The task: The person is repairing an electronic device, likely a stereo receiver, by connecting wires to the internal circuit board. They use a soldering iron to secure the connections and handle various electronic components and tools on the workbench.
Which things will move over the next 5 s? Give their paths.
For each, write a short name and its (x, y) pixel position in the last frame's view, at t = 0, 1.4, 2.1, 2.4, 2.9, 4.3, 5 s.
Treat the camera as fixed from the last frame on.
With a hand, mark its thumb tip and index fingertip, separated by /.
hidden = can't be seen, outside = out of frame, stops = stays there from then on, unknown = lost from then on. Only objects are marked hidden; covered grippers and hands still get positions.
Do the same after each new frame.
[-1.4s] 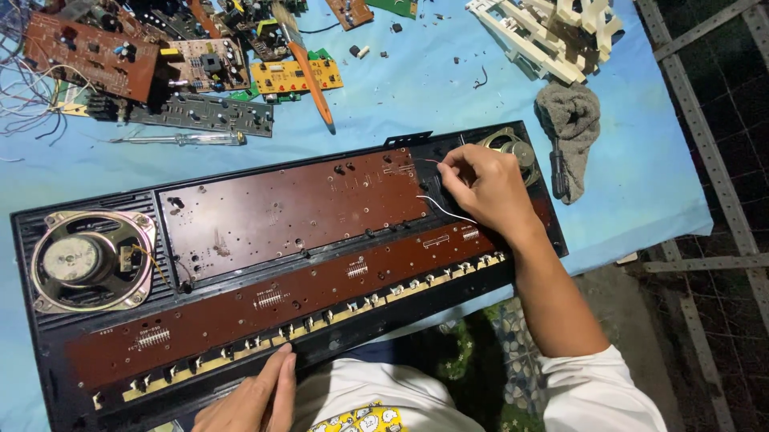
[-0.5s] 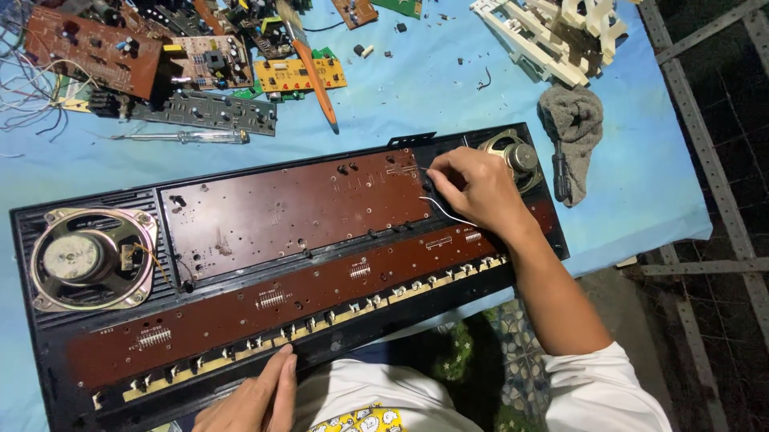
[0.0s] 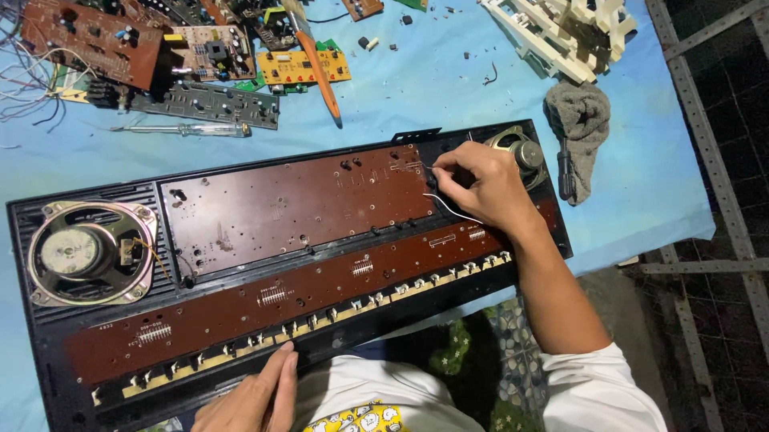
thin dark red wire: (429, 168) (435, 169) (444, 167) (449, 173) (445, 178) (437, 178) (434, 179)
left hand: (284, 361)/(282, 347) (424, 175)/(432, 165) (412, 166)/(423, 163) (392, 146)/(405, 153) (230, 283)/(219, 275) (228, 314)/(223, 291) (227, 314)/(224, 293)
right hand: (442, 172)/(440, 164) (444, 169)/(441, 166) (450, 166)/(449, 168) (451, 172)/(454, 176) (452, 182)/(454, 177) (442, 181)/(443, 176) (438, 181)/(438, 178)

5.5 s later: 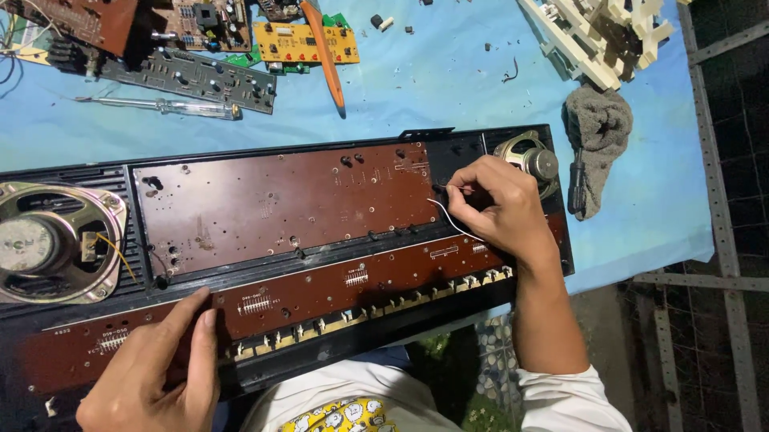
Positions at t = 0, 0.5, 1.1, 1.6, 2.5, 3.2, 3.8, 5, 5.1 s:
left hand: (204, 325)/(200, 297) (266, 303)/(249, 259) (443, 203)/(445, 200) (450, 192)/(464, 186) (448, 193)/(457, 183) (439, 194)/(446, 187) (442, 194)/(448, 186) (350, 211)/(340, 197) (298, 227)/(285, 204)
right hand: (454, 191)/(455, 185) (463, 189)/(465, 186) (467, 187)/(469, 192) (468, 185)/(471, 188) (466, 180)/(465, 180) (459, 186)/(455, 183) (460, 188)/(459, 188) (458, 187)/(456, 177) (458, 185)/(457, 175)

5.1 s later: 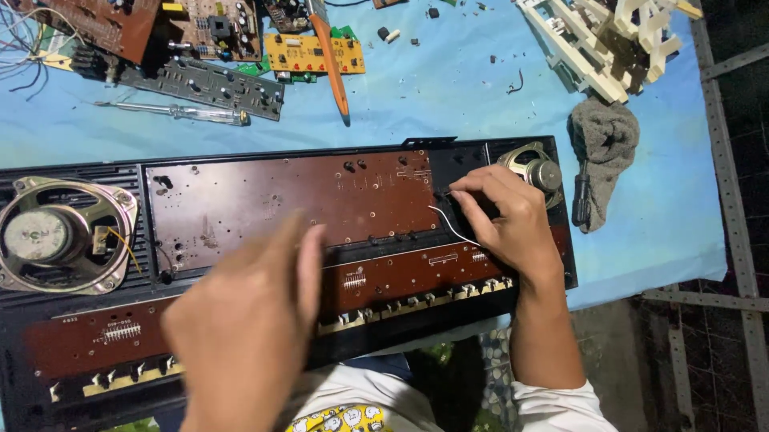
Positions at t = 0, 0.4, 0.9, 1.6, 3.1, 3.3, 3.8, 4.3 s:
thin dark red wire: (448, 190) (446, 192) (444, 195) (444, 194) (446, 196) (447, 198) (455, 206) (468, 200)
left hand: (301, 229)/(290, 208) (245, 275)/(231, 257) (243, 285)/(240, 265) (241, 286)/(238, 267) (244, 285)/(235, 259) (342, 253)/(327, 215) (451, 218)/(449, 202) (431, 209)/(442, 208)
right hand: (459, 196)/(458, 185) (455, 196)/(455, 190) (454, 197)/(453, 190) (454, 197)/(452, 190) (457, 201)/(456, 197) (458, 201)/(457, 197) (465, 202)/(463, 204) (478, 197)/(476, 201)

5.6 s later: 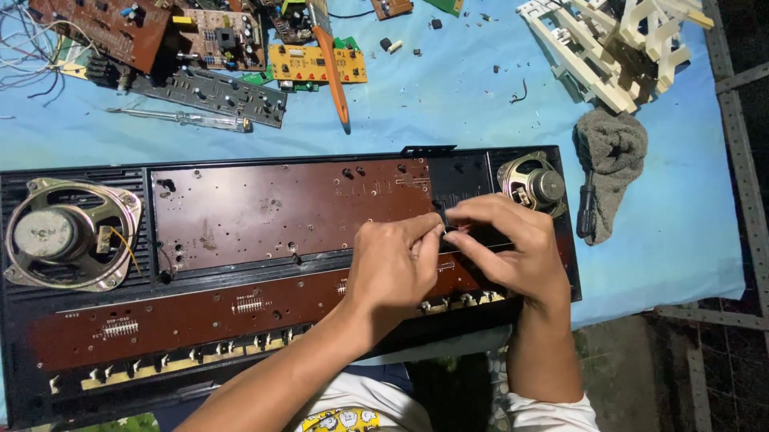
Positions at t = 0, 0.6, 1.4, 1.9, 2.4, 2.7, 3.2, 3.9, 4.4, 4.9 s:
thin dark red wire: (445, 221) (457, 207) (446, 205) (449, 206) (446, 206) stops
left hand: (433, 234)/(447, 230) (370, 244)/(381, 217) (249, 285)/(237, 270) stops
right hand: (454, 229)/(453, 218) (464, 213)/(466, 207) (455, 211)/(455, 205) (457, 209)/(456, 204) (455, 210)/(455, 207) (454, 208)/(456, 206) (452, 210)/(453, 207) (453, 211)/(452, 207) (450, 210)/(449, 206) (453, 208)/(448, 202)

